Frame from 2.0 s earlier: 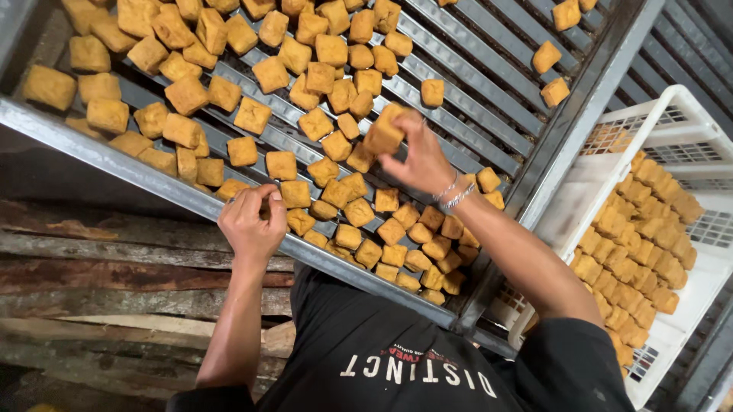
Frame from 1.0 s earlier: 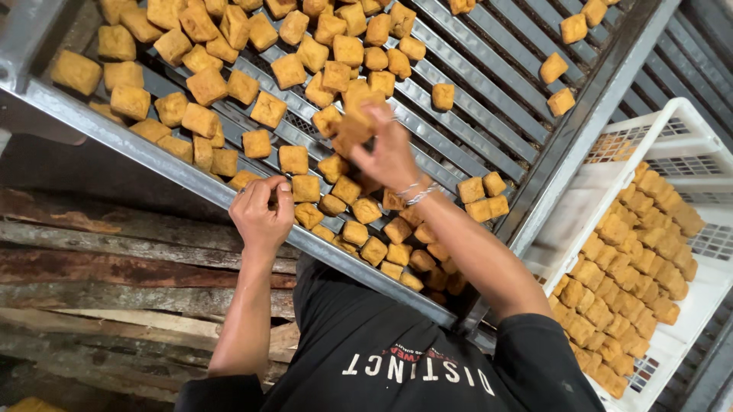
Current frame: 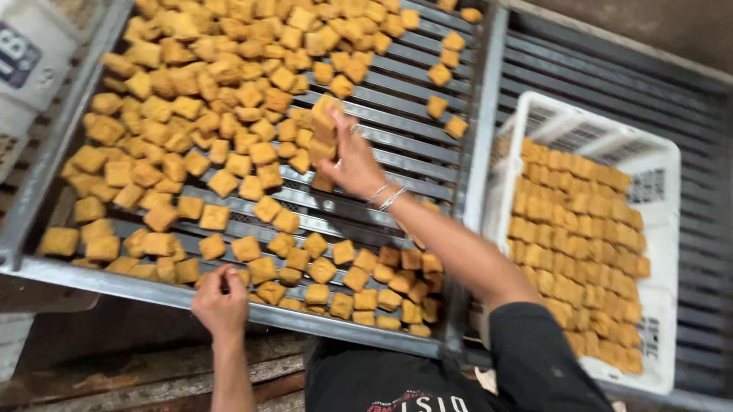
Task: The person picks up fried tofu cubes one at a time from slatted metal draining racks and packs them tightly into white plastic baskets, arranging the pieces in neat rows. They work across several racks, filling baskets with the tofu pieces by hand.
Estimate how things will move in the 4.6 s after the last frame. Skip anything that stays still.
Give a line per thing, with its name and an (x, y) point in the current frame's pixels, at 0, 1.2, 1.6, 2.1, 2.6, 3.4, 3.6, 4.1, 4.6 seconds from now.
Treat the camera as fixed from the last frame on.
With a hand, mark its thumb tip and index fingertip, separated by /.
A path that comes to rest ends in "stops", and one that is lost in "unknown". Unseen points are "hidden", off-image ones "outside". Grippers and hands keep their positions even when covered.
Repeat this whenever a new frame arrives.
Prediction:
stack of fried tofu cubes: (324, 135) (512, 184) (522, 182) (511, 193) hidden hidden hidden hidden hidden
stack of fried tofu cubes: hidden hidden hidden hidden hidden (321, 182) (304, 183) (304, 158) (257, 143)
left hand: (230, 266)/(229, 265) (576, 154)/(523, 169) (562, 156)/(518, 184) (525, 201)/(514, 189) (530, 203)/(521, 187) (243, 268)/(240, 266) stops
right hand: (319, 159)/(332, 99) (531, 200)/(513, 191) (536, 190)/(539, 190) (524, 204)/(524, 193) (515, 136)/(510, 122) (328, 192)/(323, 175) (313, 192)/(312, 175) (302, 174)/(303, 148) (260, 170)/(252, 137)

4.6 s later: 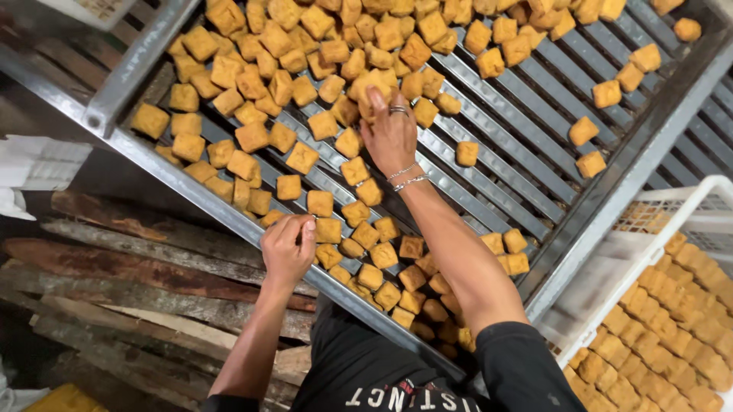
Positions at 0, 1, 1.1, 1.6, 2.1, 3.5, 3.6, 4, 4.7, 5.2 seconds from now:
stack of fried tofu cubes: (373, 92) (577, 135) (678, 177) (705, 294) (691, 286) hidden hidden hidden hidden hidden
stack of fried tofu cubes: hidden hidden hidden hidden hidden hidden hidden hidden (510, 208) (485, 204)
left hand: (310, 221)/(311, 220) (281, 200)/(283, 196) (273, 199)/(277, 194) (637, 255)/(638, 248) (684, 283)/(670, 266) (201, 79)/(162, 79) (204, 72)/(166, 77) (360, 127)/(327, 112) (247, 122)/(212, 94) (292, 152)/(279, 131)
right hand: (362, 119)/(374, 84) (543, 171)/(633, 109) (637, 202)/outside (718, 331)/(705, 283) (702, 301)/(695, 279) (452, 219)/(443, 194) (476, 221)/(469, 196) (499, 219)/(494, 197) (509, 217)/(519, 205) (480, 221)/(489, 202)

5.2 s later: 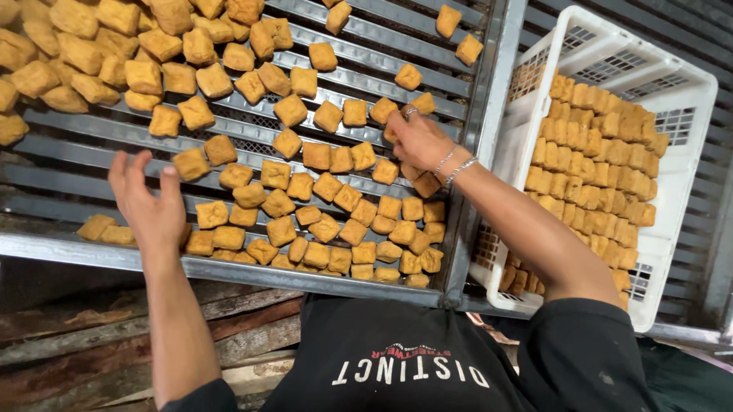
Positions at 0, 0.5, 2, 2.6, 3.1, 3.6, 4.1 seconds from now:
stack of fried tofu cubes: (393, 130) (385, 105) (298, 149) (567, 51) (543, 93) (545, 100) hidden
left hand: (170, 165)/(145, 150) (177, 216)/(169, 206) (165, 199)/(163, 195) (143, 187)/(148, 182) (581, 60)/(558, 53) (600, 87)/(531, 101) (572, 121)/(540, 95)
right hand: (396, 149)/(396, 127) (381, 122)/(385, 93) (326, 159)/(281, 156) (524, 92)/(609, 15) (553, 99)/(548, 98) (563, 117)/(546, 116) (588, 88)/(583, 61)

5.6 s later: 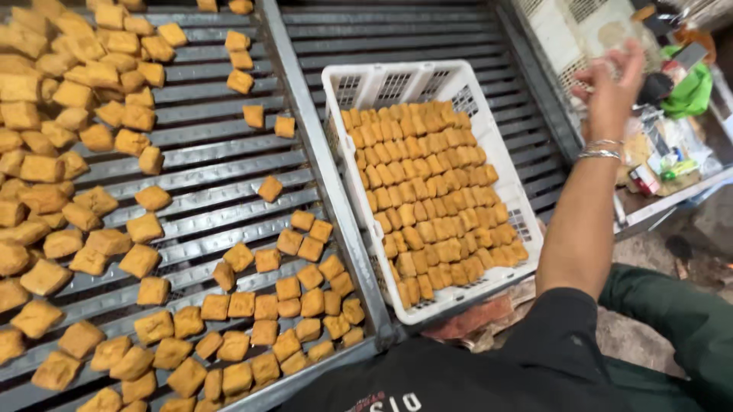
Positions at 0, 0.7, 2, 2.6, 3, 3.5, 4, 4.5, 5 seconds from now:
stack of fried tofu cubes: hidden hidden hidden hidden hidden hidden (311, 245) (305, 227) (239, 198)
left hand: (99, 381)/(101, 380) outside (136, 399)/(94, 402) (195, 311)/(165, 302) outside outside outside outside outside
right hand: (596, 57)/(628, 32) (275, 167)/(262, 163) (191, 337)/(158, 338) (240, 213)/(223, 198) (286, 220)/(258, 205) (296, 213)/(283, 199) (319, 241)/(319, 228) (308, 240)/(308, 222) (254, 216)/(239, 196)

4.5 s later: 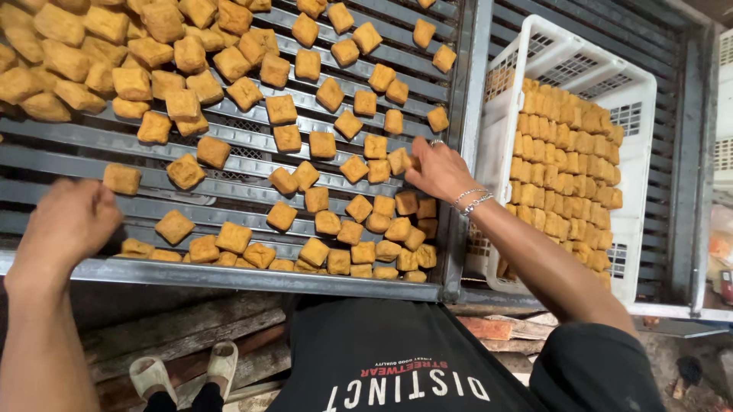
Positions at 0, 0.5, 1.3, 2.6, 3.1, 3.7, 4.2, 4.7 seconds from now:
stack of fried tofu cubes: (412, 164) (375, 106) (314, 60) (481, 43) (613, 91) (574, 109) (564, 111) hidden
left hand: (123, 200)/(114, 193) (150, 246)/(108, 243) (151, 254)/(132, 240) (225, 171)/(218, 160) (547, 111)/(546, 105) (563, 97)/(550, 86) (550, 105)/(540, 104) (357, 126)/(349, 108)
right hand: (409, 176)/(417, 161) (378, 129)/(377, 104) (311, 80)/(314, 37) (463, 87)/(485, 33) (604, 119)/(617, 79) (594, 110)/(578, 90) (581, 114)/(576, 86) (494, 78)/(483, 61)

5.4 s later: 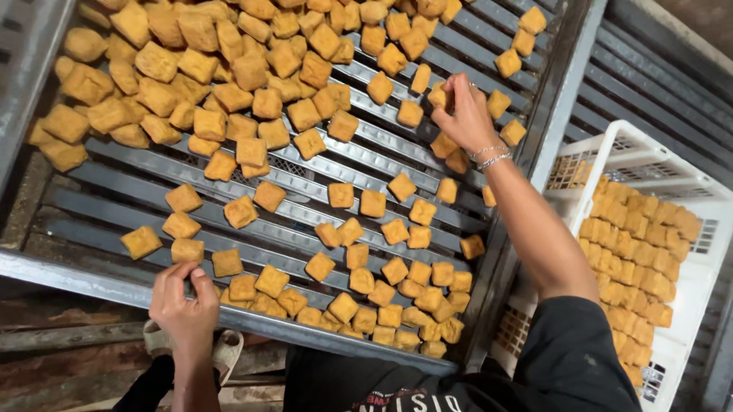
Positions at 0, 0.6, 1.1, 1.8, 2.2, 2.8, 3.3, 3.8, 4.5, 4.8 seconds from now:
stack of fried tofu cubes: (439, 97) (403, 84) (345, 129) (311, 118) (235, 135) (608, 142) (606, 153) (577, 176) (598, 184) hidden
left hand: (194, 270)/(192, 266) (197, 269)/(198, 265) (199, 268)/(197, 263) (204, 260)/(202, 256) (199, 258)/(198, 255) (171, 230)/(176, 225) (601, 155)/(596, 147) (635, 148)/(577, 155) (600, 168)/(585, 160) (599, 216)/(615, 198)
right hand: (436, 110)/(447, 90) (391, 99)/(402, 75) (347, 143)/(348, 119) (303, 144)/(307, 99) (254, 160)/(227, 115) (573, 170)/(659, 121) (608, 184)/(620, 140) (601, 186)/(614, 186) (666, 218)/(662, 195) (671, 240)/(656, 228)

